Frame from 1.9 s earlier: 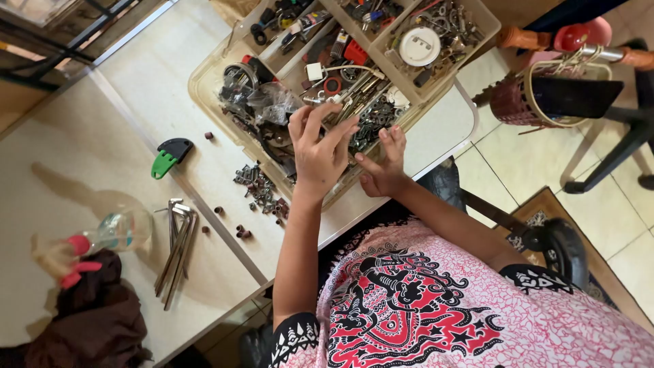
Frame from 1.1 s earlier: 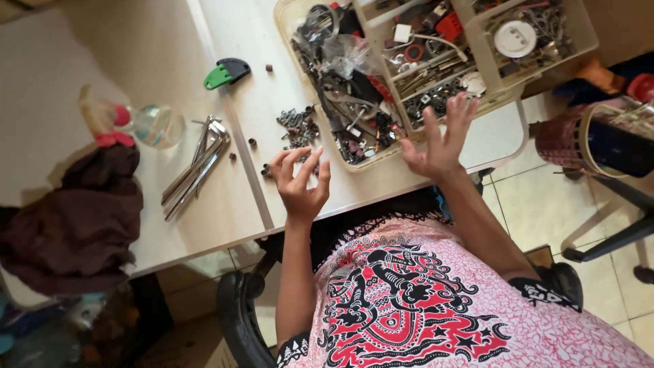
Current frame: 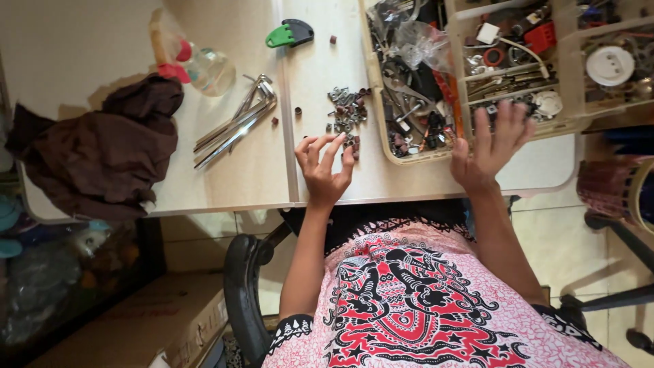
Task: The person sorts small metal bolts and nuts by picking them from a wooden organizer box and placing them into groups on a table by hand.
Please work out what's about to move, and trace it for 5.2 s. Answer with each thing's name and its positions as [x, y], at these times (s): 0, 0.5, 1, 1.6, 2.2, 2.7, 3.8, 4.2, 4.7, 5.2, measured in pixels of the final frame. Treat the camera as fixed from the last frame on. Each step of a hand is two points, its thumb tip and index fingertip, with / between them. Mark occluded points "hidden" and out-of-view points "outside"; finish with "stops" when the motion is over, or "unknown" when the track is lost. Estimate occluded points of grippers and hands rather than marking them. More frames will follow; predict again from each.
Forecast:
left hand: [345, 149]/[343, 137] [334, 150]/[335, 145] [331, 149]/[332, 141] [333, 144]/[330, 136] [337, 146]/[335, 139] [349, 148]/[347, 144] [411, 125]/[415, 129] [495, 115]/[504, 107] [500, 117]/[515, 105] [497, 120]/[516, 110]
right hand: [466, 138]/[482, 110] [469, 156]/[498, 144] [459, 156]/[484, 144] [455, 160]/[466, 145] [454, 163]/[462, 142] [455, 163]/[461, 147] [454, 165]/[458, 149] [454, 161]/[469, 157] [467, 160]/[481, 145] [469, 162]/[483, 144]

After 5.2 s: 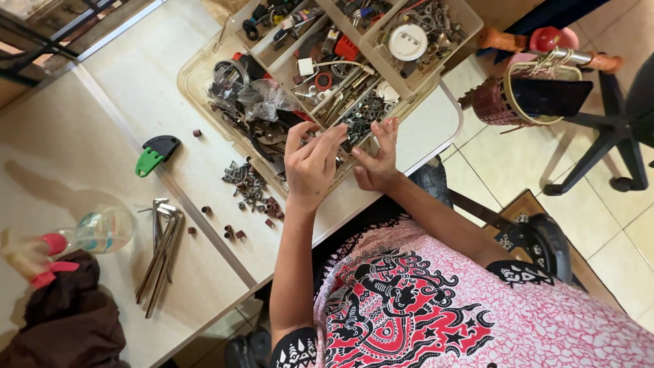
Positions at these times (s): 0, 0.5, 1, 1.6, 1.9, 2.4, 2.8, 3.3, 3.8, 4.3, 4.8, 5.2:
left hand: [338, 136]/[343, 123] [338, 137]/[338, 126] [328, 140]/[323, 123] [322, 139]/[317, 121] [322, 142]/[317, 124] [320, 145]/[317, 133] [322, 145]/[319, 132] [317, 143]/[311, 131] [316, 145]/[309, 134] [315, 153]/[305, 138] [283, 211]/[281, 208] [270, 208]/[267, 203]
right hand: [357, 166]/[354, 149] [356, 161]/[354, 143] [354, 157]/[355, 134] [346, 155]/[343, 127] [346, 155]/[340, 126] [351, 154]/[341, 124] [348, 153]/[336, 128] [345, 153]/[335, 126] [346, 157]/[335, 134] [349, 157]/[337, 131] [348, 156]/[337, 131] [348, 160]/[338, 138]

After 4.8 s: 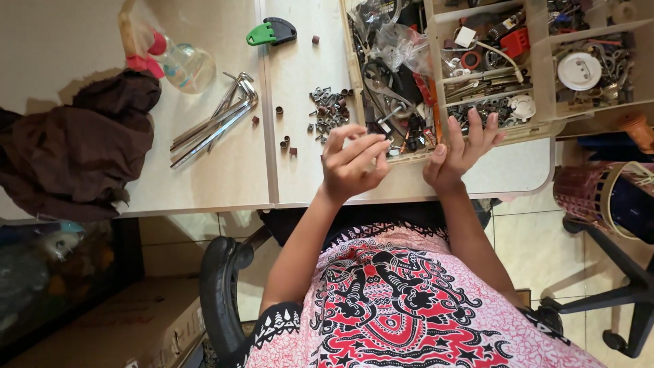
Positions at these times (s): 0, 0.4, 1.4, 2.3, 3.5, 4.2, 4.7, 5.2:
translucent plastic organizer box: [488, 59] [488, 59] [458, 71] [461, 71] [487, 65] [489, 71] stops
crumpled clear plastic bag: [402, 47] [402, 47] [389, 57] [387, 66] [396, 38] stops
left hand: [378, 148]/[385, 142] [368, 138]/[373, 131] [343, 60]/[344, 57] [359, 57]/[354, 63] [449, 110]/[443, 105] [453, 141]/[453, 133] [366, 170]/[363, 174] [299, 152]/[272, 147]
right hand: [444, 144]/[452, 117] [443, 149]/[452, 123] [433, 175]/[437, 153] [432, 174]/[434, 152] [438, 165]/[461, 148] [450, 156]/[472, 142] [447, 157]/[464, 141] [442, 163]/[463, 148]

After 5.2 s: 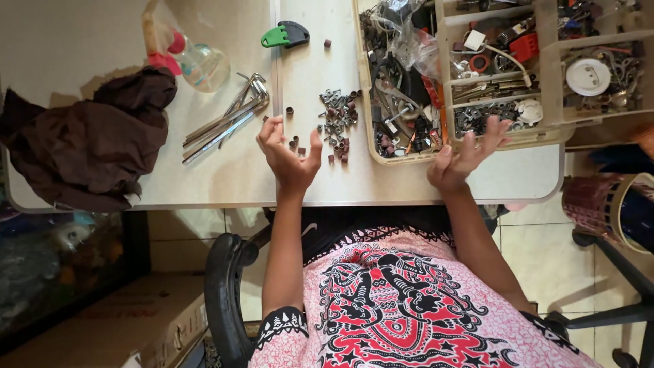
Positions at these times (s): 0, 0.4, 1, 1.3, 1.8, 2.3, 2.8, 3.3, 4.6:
left hand: [313, 132]/[287, 126] [311, 137]/[306, 129] [332, 136]/[327, 123] [334, 139]/[330, 128] [336, 142]/[337, 137] [336, 139]/[333, 134] [334, 137]/[330, 134] [328, 139]/[326, 135] [379, 139]/[374, 137]
right hand: [451, 147]/[472, 129] [466, 139]/[503, 136] [466, 149]/[500, 139] [465, 148]/[493, 134] [460, 146]/[483, 129] [465, 148]/[495, 133] [465, 147]/[496, 130] stops

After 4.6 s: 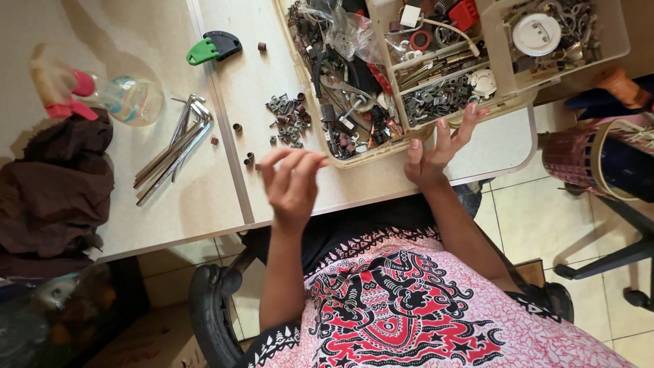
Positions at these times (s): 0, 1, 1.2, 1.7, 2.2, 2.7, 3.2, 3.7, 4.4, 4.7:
left hand: [325, 154]/[317, 154] [379, 128]/[374, 105] [318, 147]/[305, 132] [341, 177]/[307, 149] [313, 155]/[300, 136] [277, 152]/[271, 144] [280, 169]/[270, 167] stops
right hand: [420, 138]/[443, 118] [420, 142]/[443, 122] [421, 141]/[442, 117] [431, 134]/[443, 105] [411, 157]/[417, 142] [400, 158]/[409, 171] [388, 163]/[375, 163] [387, 169]/[370, 159] [360, 172]/[370, 159] [357, 167]/[363, 153]

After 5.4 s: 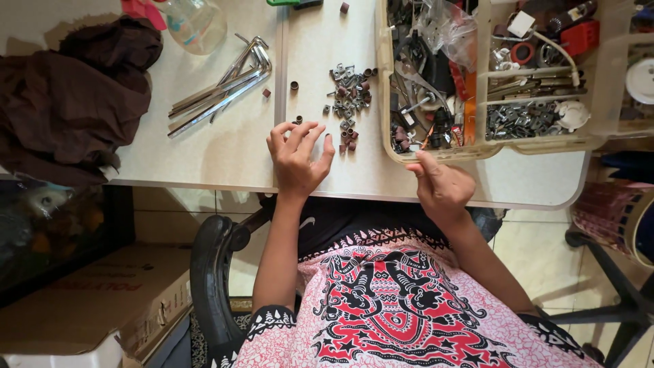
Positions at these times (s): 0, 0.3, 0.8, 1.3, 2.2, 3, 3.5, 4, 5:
left hand: [327, 138]/[322, 126] [338, 131]/[330, 99] [333, 134]/[329, 124] [330, 132]/[326, 124] [349, 128]/[343, 119] [504, 147]/[530, 113] [492, 144]/[517, 126] [470, 159]/[479, 161] [343, 131]/[343, 123]
right hand: [410, 162]/[419, 150] [421, 166]/[429, 151] [447, 168]/[447, 157] [443, 166]/[446, 155] [457, 163]/[479, 155] [469, 156]/[507, 150] [454, 151]/[494, 143] [444, 149]/[480, 142] [452, 155]/[472, 138]

